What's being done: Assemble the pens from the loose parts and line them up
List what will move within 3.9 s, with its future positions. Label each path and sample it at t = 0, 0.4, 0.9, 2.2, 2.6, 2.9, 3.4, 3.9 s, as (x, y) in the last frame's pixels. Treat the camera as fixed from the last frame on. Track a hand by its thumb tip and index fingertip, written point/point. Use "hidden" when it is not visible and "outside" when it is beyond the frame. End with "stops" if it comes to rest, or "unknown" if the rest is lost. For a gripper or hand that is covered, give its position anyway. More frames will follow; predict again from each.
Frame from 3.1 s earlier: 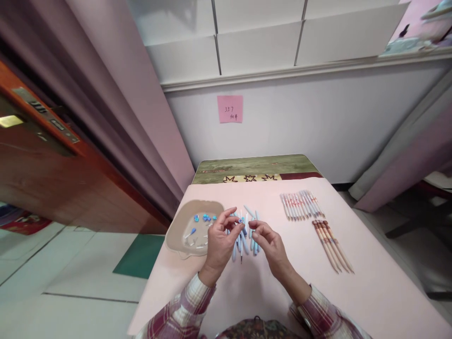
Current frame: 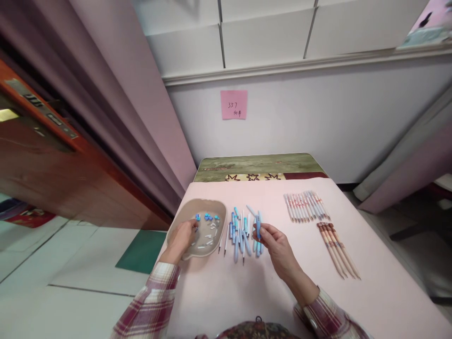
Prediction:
blue upper pen barrel: (258, 227) (256, 229) (255, 230) (258, 230) (258, 231) (257, 232) (255, 231) (250, 235)
right hand: (261, 229)/(255, 227) (259, 231)/(254, 229) (259, 232)/(253, 230) (260, 232)/(255, 231) (260, 233)/(255, 232) (259, 234)/(254, 233) (258, 234)/(253, 234) (252, 239)/(249, 240)

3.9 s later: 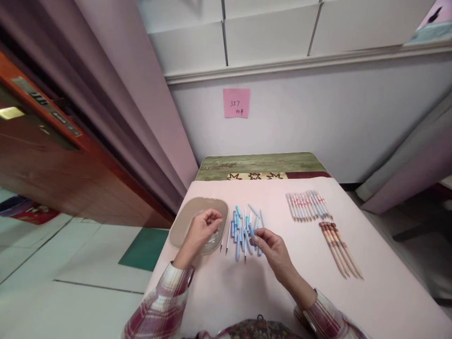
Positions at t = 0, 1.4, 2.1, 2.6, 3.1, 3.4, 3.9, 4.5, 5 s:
blue upper pen barrel: (252, 234) (252, 235) (214, 222) (214, 226) (222, 226) (232, 228) (239, 236) (245, 247) (249, 270)
white pen refill: hidden hidden hidden hidden (246, 222) (252, 209) (248, 222) (251, 231) (255, 244)
left hand: (222, 221)/(222, 222) (251, 234)/(248, 231) (212, 216)/(212, 213) (213, 220)/(214, 217) (222, 222)/(222, 219) (232, 225)/(234, 222) (243, 231)/(243, 229) (250, 241)/(251, 239) (261, 262)/(262, 263)
right hand: (254, 237)/(251, 238) (257, 240)/(253, 236) (267, 234)/(264, 235) (251, 219)/(254, 218) (251, 218)/(254, 216) (253, 211)/(252, 211) (258, 217)/(250, 220) (253, 224)/(254, 233) (257, 250)/(247, 248)

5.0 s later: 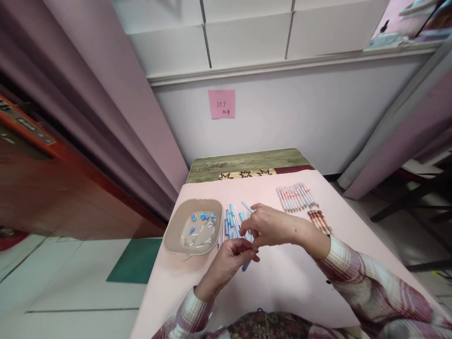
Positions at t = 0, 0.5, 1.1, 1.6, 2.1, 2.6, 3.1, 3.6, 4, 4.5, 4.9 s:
blue upper pen barrel: (247, 262) (229, 232) (233, 228) (235, 233) (245, 242) (247, 245) (246, 248) (243, 241) stops
white pen refill: (251, 236) (228, 207) (230, 203) (233, 207) (249, 214) (251, 216) (250, 220) hidden hidden hidden hidden
pale blue lower pen barrel: hidden hidden (261, 239) (264, 210) (259, 185) (259, 186) (258, 195) (248, 209) (249, 210) stops
left hand: (258, 253)/(259, 253) (228, 221)/(229, 220) (233, 216)/(233, 217) (239, 222)/(235, 222) (249, 230)/(245, 229) (252, 232)/(248, 231) (253, 235)/(250, 235) (249, 227)/(245, 227) stops
right hand: (253, 242)/(243, 241) (264, 226)/(259, 225) (264, 233)/(260, 235) (267, 214)/(263, 210) (259, 183)/(257, 183) (259, 187)/(257, 186) (258, 195)/(258, 196) (248, 210)/(250, 212) (248, 214)/(248, 216) (245, 217)/(249, 219) (252, 213)/(247, 211)

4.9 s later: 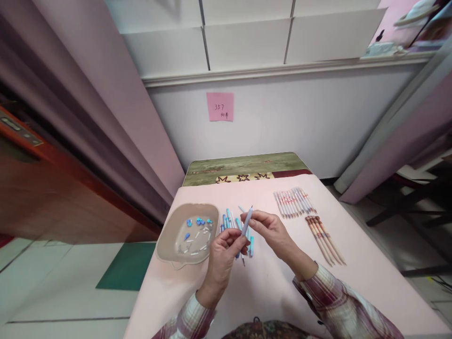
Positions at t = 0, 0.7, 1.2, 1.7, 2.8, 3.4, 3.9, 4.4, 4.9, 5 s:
blue upper pen barrel: (239, 249) (243, 252) (229, 228) (229, 224) (234, 228) (235, 228) (241, 227) (240, 228) (235, 231) (235, 231)
pale blue lower pen barrel: (247, 220) (250, 222) (254, 224) (246, 241) (248, 245) (247, 247) (251, 249) (250, 252) stops
left hand: (246, 237)/(242, 237) (249, 240)/(245, 240) (232, 231)/(232, 228) (236, 228)/(231, 226) (243, 235)/(244, 235) (243, 235)/(247, 236) (235, 235)/(232, 225) (189, 236)/(191, 237) (225, 219)/(223, 216) (226, 219)/(224, 217)
right hand: (250, 222)/(244, 220) (246, 228)/(248, 226) (252, 226)/(253, 221) (240, 242)/(247, 242) (244, 243)/(246, 250) (245, 246)/(244, 246) (248, 241)/(246, 247) (247, 244)/(246, 249) (246, 252)/(246, 255) (247, 252)/(248, 256)

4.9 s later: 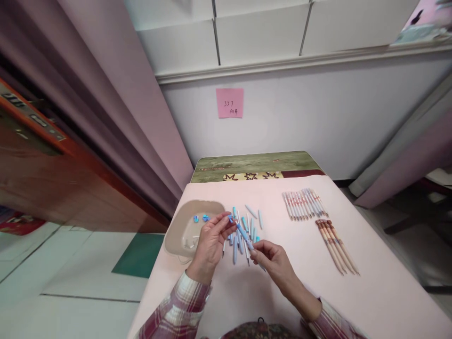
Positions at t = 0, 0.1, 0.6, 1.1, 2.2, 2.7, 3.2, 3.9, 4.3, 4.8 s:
blue upper pen barrel: (241, 230) (241, 230) (242, 231) (277, 227) (321, 234) stops
pale blue lower pen barrel: (255, 253) (255, 253) (256, 253) (288, 248) (333, 260) stops
blue pen topper: (230, 218) (232, 218) (236, 221) (270, 217) (316, 224) stops
pale blue lower pen barrel: hidden hidden hidden hidden hidden hidden (256, 245) (261, 228) (263, 231) (258, 243)
white pen refill: hidden hidden hidden hidden (246, 248) (246, 248) (245, 241) (243, 232) (243, 227) (234, 222)
left hand: (231, 218)/(230, 215) (232, 218)/(230, 215) (238, 221)/(235, 218) (256, 236)/(250, 228) (246, 264)/(250, 262) (239, 265)/(242, 258) (237, 262)/(237, 250) (249, 248)/(247, 249) (249, 248)/(250, 247) (243, 224)/(237, 227)
right hand: (251, 252)/(252, 255) (252, 252)/(253, 256) (253, 253)/(254, 249) (288, 248)/(286, 248) (286, 247)/(286, 252) (261, 232)/(258, 233) (250, 246)/(253, 244) (263, 236)/(262, 228) (265, 236)/(262, 234) (260, 245)/(256, 244)

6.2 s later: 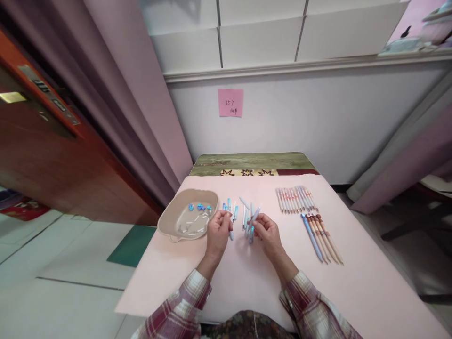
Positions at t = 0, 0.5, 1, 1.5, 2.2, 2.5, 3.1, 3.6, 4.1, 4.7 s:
pale blue lower pen barrel: (253, 220) (261, 218) (260, 219) (261, 219) (262, 223) (263, 222) (268, 223) (273, 224) stops
white pen refill: (258, 211) (265, 204) (261, 204) (260, 208) (260, 213) (261, 214) (266, 213) (270, 213) stops
blue upper pen barrel: hidden hidden hidden hidden hidden hidden (236, 223) (246, 225) (251, 224) (246, 228)
left hand: (230, 213)/(230, 217) (244, 238)/(245, 242) (250, 246)/(252, 247) (224, 232)/(221, 231) (223, 229)/(221, 231) (224, 229)/(221, 231) (234, 233)/(232, 233) (244, 236)/(242, 235) (188, 209)/(187, 212) unknown
right hand: (253, 222)/(252, 220) (261, 216)/(262, 216) (260, 216)/(260, 217) (261, 218)/(261, 220) (261, 223)/(264, 224) (267, 217)/(266, 223) (263, 217)/(264, 218) (247, 226)/(249, 227) (250, 224)/(251, 226) (246, 229)/(246, 228)

